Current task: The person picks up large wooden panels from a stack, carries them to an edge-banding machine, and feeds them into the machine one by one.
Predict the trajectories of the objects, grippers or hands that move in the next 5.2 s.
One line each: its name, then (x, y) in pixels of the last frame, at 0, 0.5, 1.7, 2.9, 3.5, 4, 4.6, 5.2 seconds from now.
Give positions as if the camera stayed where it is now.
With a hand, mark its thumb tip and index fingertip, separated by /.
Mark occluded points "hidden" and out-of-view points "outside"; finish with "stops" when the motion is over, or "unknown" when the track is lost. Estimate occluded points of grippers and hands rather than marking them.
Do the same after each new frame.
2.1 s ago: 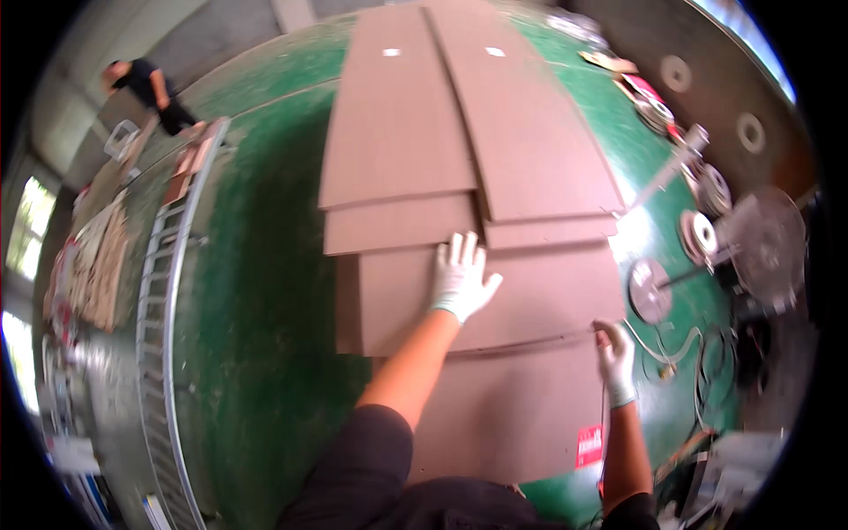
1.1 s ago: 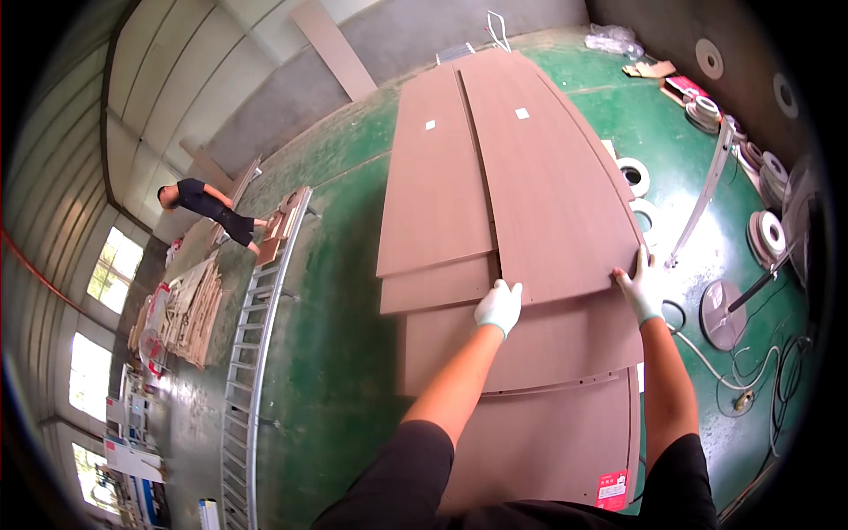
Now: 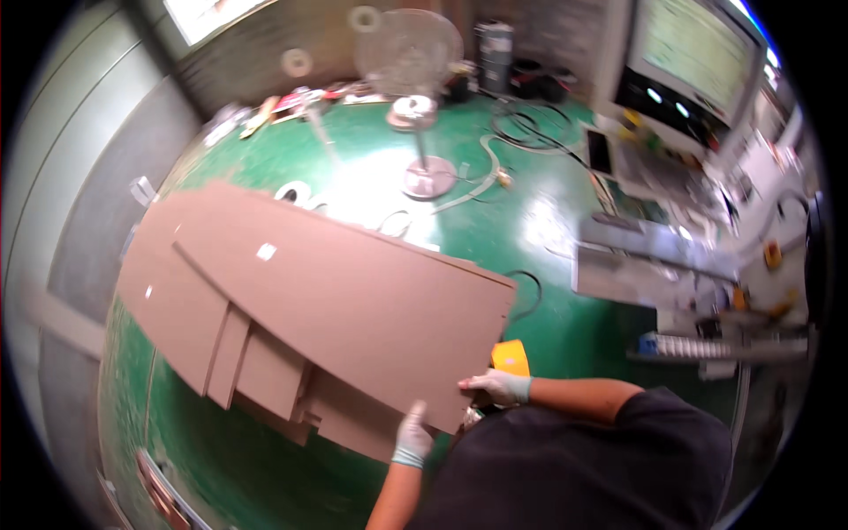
long brown wooden panel with groove: (338, 291) (465, 286) (602, 315) (672, 315) (683, 315) (713, 324) (736, 320) (758, 333)
left hand: (417, 400)/(432, 392) (499, 394)/(505, 382) (404, 361)/(404, 350) (583, 399)/(577, 405) (579, 406)/(588, 347) (577, 340)/(574, 303) (618, 297)/(618, 264) (642, 280)/(641, 255)
right hand: (463, 380)/(459, 392) (566, 368)/(557, 369) (687, 399)/(682, 397) (725, 385)/(719, 376) (716, 383)/(707, 377) (706, 381)/(694, 372) (719, 385)/(711, 372) (706, 383)/(698, 379)

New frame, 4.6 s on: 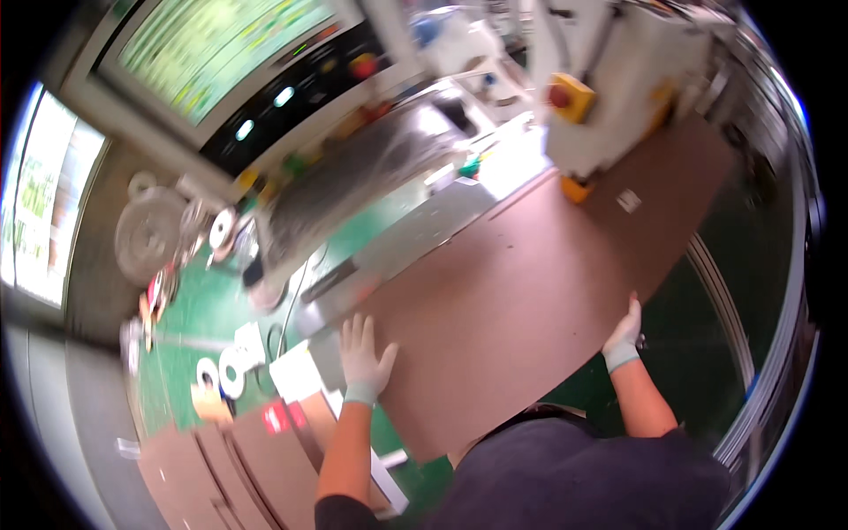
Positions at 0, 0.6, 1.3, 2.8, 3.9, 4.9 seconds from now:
long brown wooden panel with groove: (563, 265) (680, 194) (644, 187) hidden hidden (723, 142)
long brown wooden panel: (172, 466) (172, 466) (172, 466) (172, 466) (225, 465) (343, 398)
left hand: (392, 348)/(368, 319) (412, 303)/(393, 277) (428, 304)/(403, 276) (237, 504)/(249, 498) (324, 478)/(342, 477) (260, 491)/(261, 485)
right hand: (633, 293)/(610, 284) (608, 311)/(596, 307) (644, 285)/(623, 279) (467, 328)/(476, 324) (304, 463)/(312, 463) (551, 338)/(553, 338)

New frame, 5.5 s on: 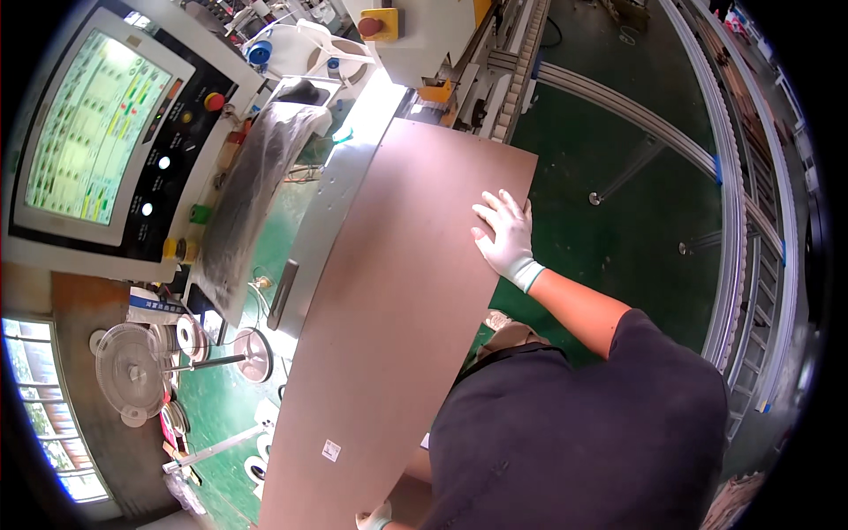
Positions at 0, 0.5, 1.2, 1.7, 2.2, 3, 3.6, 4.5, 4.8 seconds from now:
long brown wooden panel: (378, 338) (398, 302) (363, 344) (366, 292) (428, 203) (474, 112) (507, 52) outside outside
left hand: (359, 501)/(359, 496) (371, 476)/(374, 460) (422, 440)/(378, 426) (458, 381)/(416, 349) (363, 403)/(323, 399) (350, 333)/(316, 325) (360, 264)/(337, 257) (392, 260)/(366, 247) (395, 253)/(369, 240)
right hand: (477, 230)/(479, 209) (511, 155)/(508, 144) (506, 166)/(502, 141) (515, 128)/(513, 111) (496, 195)/(491, 187) (480, 233)/(477, 223) (493, 186)/(492, 178) (519, 145)/(515, 141) (533, 105)/(529, 100)

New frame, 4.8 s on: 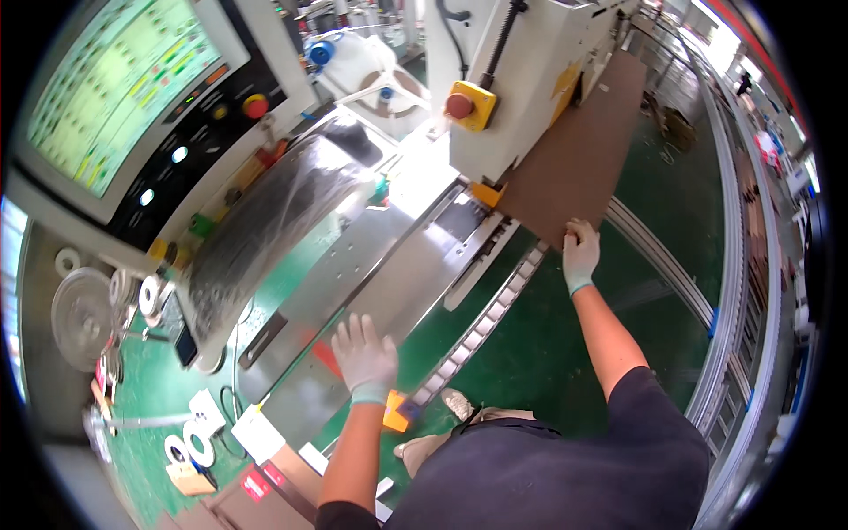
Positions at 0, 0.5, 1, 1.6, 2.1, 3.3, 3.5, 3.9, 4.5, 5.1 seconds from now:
long brown wooden panel: (587, 146) hidden hidden hidden hidden hidden (678, 142) stops
long brown wooden panel with groove: outside outside outside outside outside outside outside (323, 511) (337, 479) (369, 394)
left hand: (385, 340)/(363, 318) (373, 447)/(354, 434) outside outside outside outside outside outside outside (330, 529)/(308, 523)
right hand: (571, 232)/(568, 225) (415, 359)/(417, 353) (365, 401)/(372, 397) outside outside (327, 526)/(328, 514) (351, 478)/(353, 469) (442, 385)/(459, 380) (510, 343)/(529, 311) (497, 349)/(497, 340)

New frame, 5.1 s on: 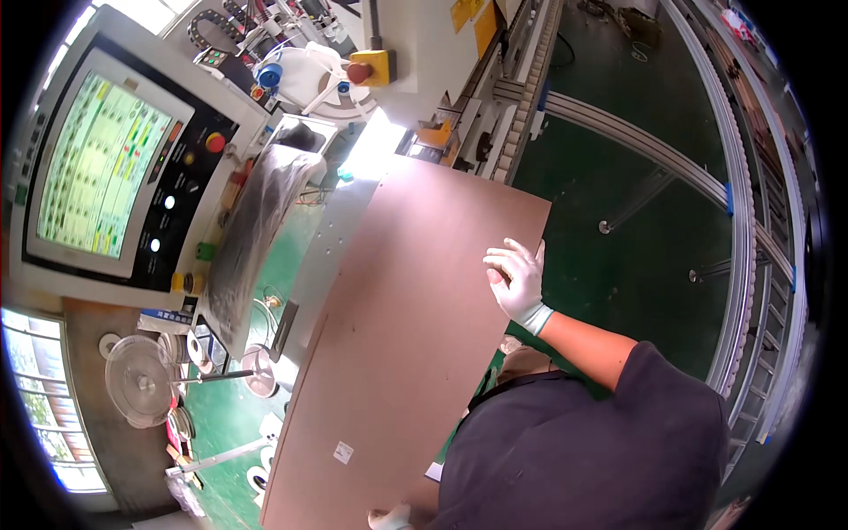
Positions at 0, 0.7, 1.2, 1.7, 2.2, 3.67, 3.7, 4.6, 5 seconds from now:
long brown wooden panel with groove: (391, 351) (400, 303) (409, 304) (440, 237) (475, 172) (500, 94) (502, 90) hidden hidden
left hand: (399, 503)/(378, 502) (410, 451)/(414, 429) (441, 460)/(404, 448) (464, 421)/(411, 387) (365, 369)/(331, 355) (383, 331)/(352, 317) unknown
right hand: (492, 273)/(489, 264) (532, 164)/(528, 158) (522, 187)/(519, 171) (530, 177)/(526, 168) (497, 243)/(496, 220) (526, 201)/(523, 187) (528, 197)/(524, 183) (404, 333)/(419, 323) (400, 320)/(416, 312)

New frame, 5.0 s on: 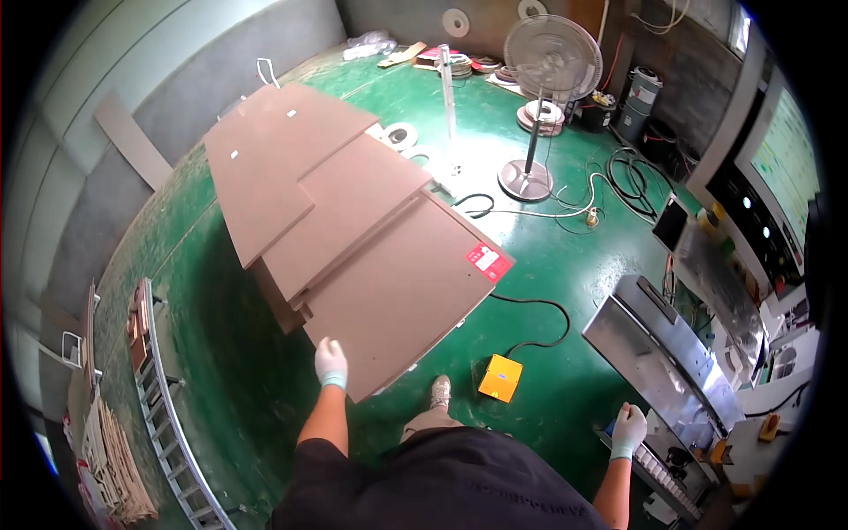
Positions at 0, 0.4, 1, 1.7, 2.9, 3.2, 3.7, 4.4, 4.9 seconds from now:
long brown wooden panel: (249, 182) (249, 182) (252, 183) (246, 201) (369, 385) (372, 388) (384, 389) (477, 335) (538, 347)
left hand: (332, 342)/(326, 338) (276, 320)/(281, 323) (245, 254)/(240, 269) (253, 305)/(257, 320) (341, 417)/(364, 418) (329, 412)/(351, 413) (297, 360)/(323, 356) (359, 298)/(381, 299) (383, 279)/(401, 281)
right hand: (627, 403)/(625, 415) (634, 408)/(633, 419) (598, 431)/(601, 438) (493, 406)/(490, 408) (579, 518)/(573, 515) (581, 511)/(568, 509) (576, 521)/(559, 521) (610, 508)/(591, 512) (642, 467)/(631, 477)

